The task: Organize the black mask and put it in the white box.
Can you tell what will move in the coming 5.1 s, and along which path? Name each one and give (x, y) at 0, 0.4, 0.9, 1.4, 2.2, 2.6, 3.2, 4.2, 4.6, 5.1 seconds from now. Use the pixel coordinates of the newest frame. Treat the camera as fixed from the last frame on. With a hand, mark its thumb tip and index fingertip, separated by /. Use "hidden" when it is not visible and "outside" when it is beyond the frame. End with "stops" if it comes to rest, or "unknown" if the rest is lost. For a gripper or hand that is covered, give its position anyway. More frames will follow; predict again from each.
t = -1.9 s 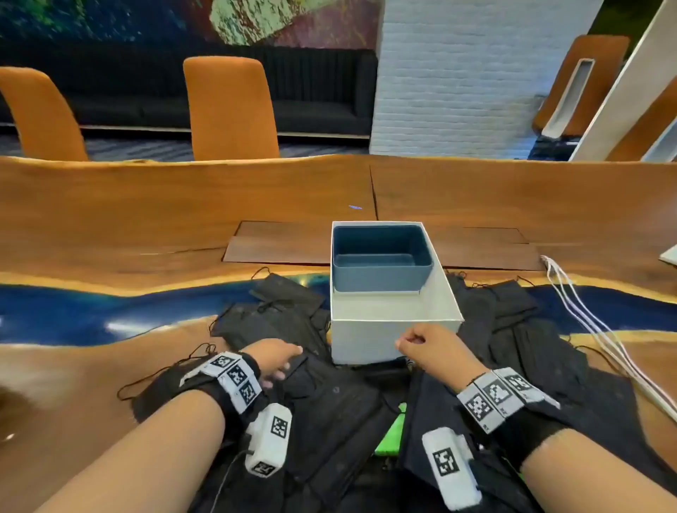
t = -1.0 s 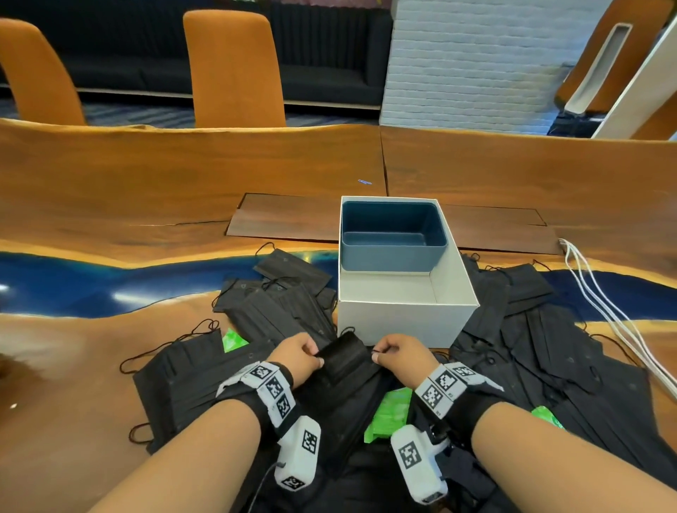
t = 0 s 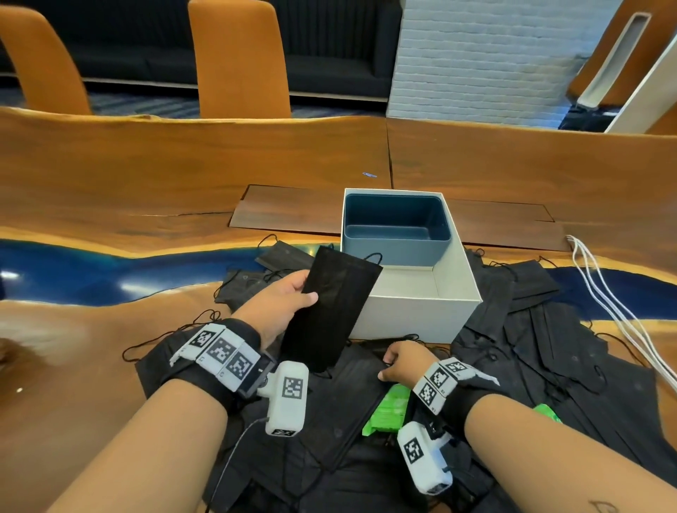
black face mask: (330, 307) (329, 291) (364, 280) (379, 289) (372, 271) (376, 272) (379, 221) (396, 231) (394, 210) (385, 221)
black face mask: (347, 400) (369, 337) (411, 300) hidden hidden hidden hidden hidden hidden hidden
left hand: (315, 298)/(333, 284) (316, 275)/(333, 265) (348, 257)/(363, 250) (359, 265)/(377, 263) (353, 245)/(356, 229) (355, 247)/(366, 248) (362, 232)/(365, 234) (345, 267)/(347, 251) stops
right hand: (378, 374)/(386, 365) (394, 302)/(394, 301) (427, 237)/(422, 238) (422, 226)/(416, 229) (387, 279)/(372, 269) (398, 271)/(382, 270) (427, 240)/(424, 232) (407, 217)/(424, 227) (431, 205)/(424, 195) (406, 222)/(405, 232)

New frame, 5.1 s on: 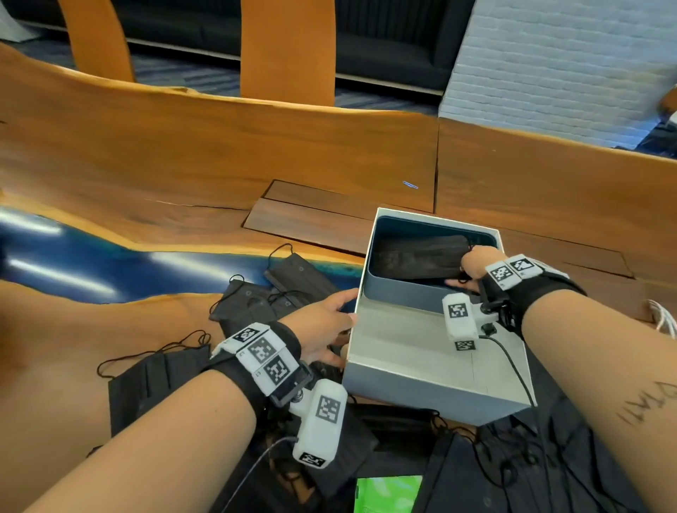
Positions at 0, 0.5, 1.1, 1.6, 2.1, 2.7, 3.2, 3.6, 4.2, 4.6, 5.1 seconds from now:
black face mask: (420, 258) (420, 273) stops
black face mask: hidden hidden (324, 434) (324, 434) (323, 406) (285, 368) (283, 392) (332, 375) (341, 366) (355, 366) (375, 387)
black face mask: hidden hidden hidden (169, 478) (169, 478) (169, 478) (169, 478) (211, 433) (195, 441) (206, 444) (303, 438)
left hand: (358, 320)/(366, 292) (358, 318)/(365, 296) (268, 377)/(268, 383) (292, 429)/(285, 433) (296, 435)/(287, 453) (289, 370)/(294, 349) (228, 375)/(230, 363) (221, 415)/(217, 374) (219, 395)/(209, 388) (246, 364)/(253, 340) (309, 359)/(315, 342)
right hand: (445, 261)/(442, 272) (476, 255)/(475, 253) (504, 401)/(485, 405) (376, 420)/(372, 414) (360, 417)/(358, 417) (351, 385)/(347, 388) (306, 385)/(301, 386) (354, 370)/(344, 355) (361, 363)/(351, 351) (379, 368)/(362, 350) (377, 376)/(346, 354)

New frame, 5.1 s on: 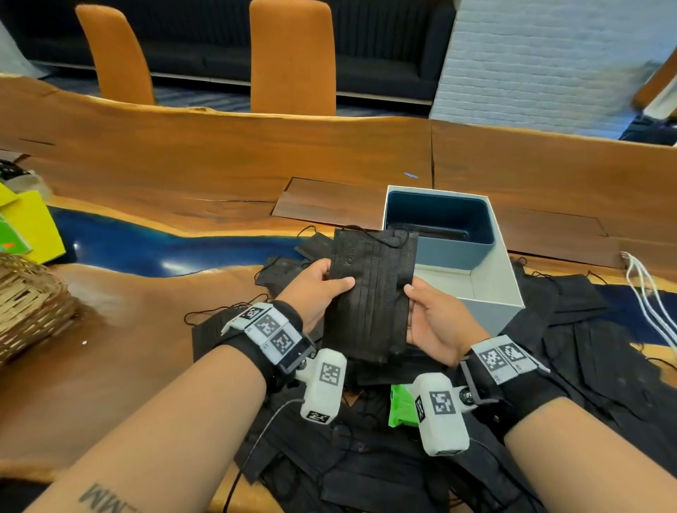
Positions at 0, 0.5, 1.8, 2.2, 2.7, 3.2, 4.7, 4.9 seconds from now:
black face mask: (366, 295) (365, 297) (349, 308) (353, 303) (351, 297) (356, 299) hidden hidden
stack of black face masks: hidden hidden (239, 353) (249, 352) (249, 355) (254, 350) (337, 307) (335, 315)
left hand: (353, 280)/(356, 269) (352, 272)/(356, 268) (227, 356)/(206, 368) (242, 359)/(217, 364) (239, 363)/(224, 358) (243, 337)/(232, 345) (322, 294)/(323, 281) (324, 299)/(325, 284)
right hand: (404, 289)/(379, 277) (397, 281)/(367, 282) (369, 301)/(352, 293) (370, 299)/(355, 293) (370, 294)/(354, 285) (374, 297)/(360, 289) (366, 285)/(343, 279) (365, 283)/(335, 291)

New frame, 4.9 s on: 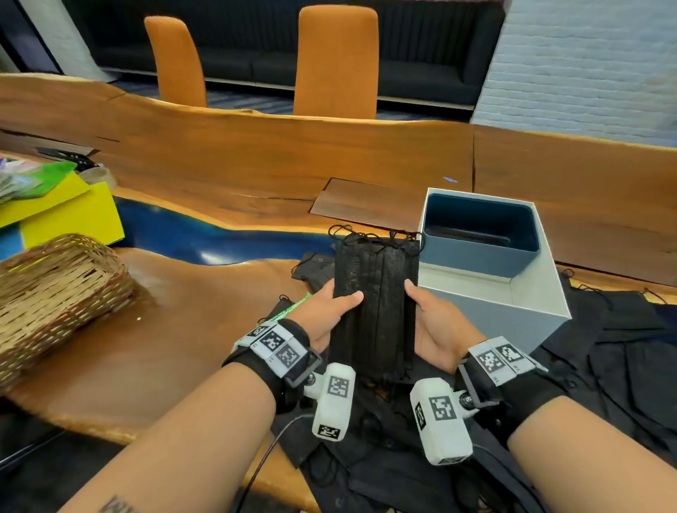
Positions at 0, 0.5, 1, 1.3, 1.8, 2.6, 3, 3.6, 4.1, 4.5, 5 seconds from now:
stack of black face masks: (373, 309) (359, 315) (349, 328) (350, 321) (341, 283) (380, 246) (417, 241) (472, 238) (497, 233) (500, 206) (471, 221)
left hand: (362, 294)/(362, 280) (350, 301)/(338, 276) (362, 321)/(354, 320) (344, 325)/(347, 307) (336, 280)/(338, 271) (374, 236)/(371, 231) (418, 215)/(414, 219) (446, 228)/(443, 227) (441, 234)/(440, 227) (425, 248)/(412, 236) (435, 246)/(437, 234)
right hand: (403, 281)/(372, 287) (365, 303)/(357, 296) (344, 308)/(340, 311) (357, 318)/(355, 314) (358, 302)/(357, 309) (422, 272)/(413, 269) (466, 264)/(459, 259) (510, 265)/(509, 247) (542, 239)/(534, 235) (541, 206)/(540, 202) (500, 213)/(504, 214)

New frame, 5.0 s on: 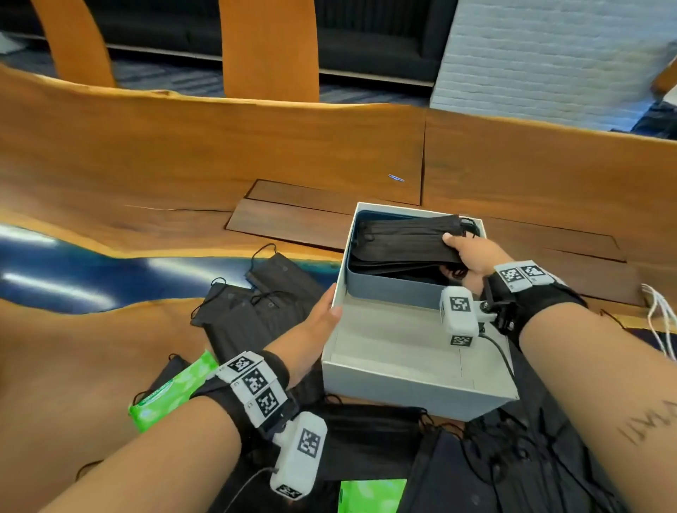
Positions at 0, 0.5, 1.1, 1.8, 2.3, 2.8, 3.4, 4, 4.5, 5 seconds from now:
stack of black face masks: (407, 244) (406, 256) (402, 267) stops
black face mask: (370, 442) (370, 442) (370, 442) (370, 442) (370, 442) (370, 442) (358, 444) (334, 441) (338, 447) (323, 459)
black face mask: (444, 474) (444, 474) (444, 474) (444, 474) (444, 474) (444, 474) (428, 469) (450, 454) (464, 359) (414, 353)
left hand: (349, 301)/(356, 276) (345, 300)/(353, 278) (343, 299)/(348, 275) (345, 299)/(355, 278) (315, 322)/(315, 320) (315, 403)/(302, 401) (320, 439)/(306, 432) (298, 404)/(300, 407) (323, 353)/(330, 373) (320, 356)/(332, 380)
right hand: (441, 235)/(445, 238) (442, 230)/(438, 236) (430, 248)/(428, 242) (412, 278)/(410, 269) (550, 323)/(539, 320) (505, 491)/outside outside (485, 493)/(486, 496) (508, 436)/(483, 420) (446, 402)/(416, 384)

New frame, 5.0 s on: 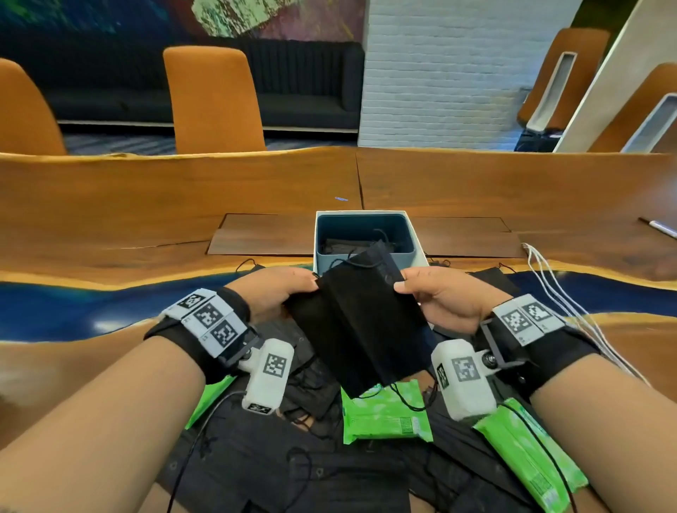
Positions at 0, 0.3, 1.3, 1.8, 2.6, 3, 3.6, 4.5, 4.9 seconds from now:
black face mask: (379, 312) (367, 327) (353, 308) (346, 348) (338, 287) (378, 217) (362, 231) (355, 243) (355, 243)
left hand: (316, 285)/(327, 296) (328, 273)/(339, 284) (332, 310)/(340, 287) (331, 354)/(334, 338) (333, 272)/(340, 267) (310, 238)/(309, 245) (317, 284)/(322, 273) (308, 288)/(307, 276) (222, 343)/(228, 342)
right hand: (394, 290)/(378, 293) (375, 304)/(360, 300) (361, 310)/(347, 286) (353, 347)/(347, 335) (373, 252)/(367, 253) (423, 208)/(423, 204) (397, 228)/(396, 227) (398, 211)/(392, 214) (392, 262)/(384, 267)

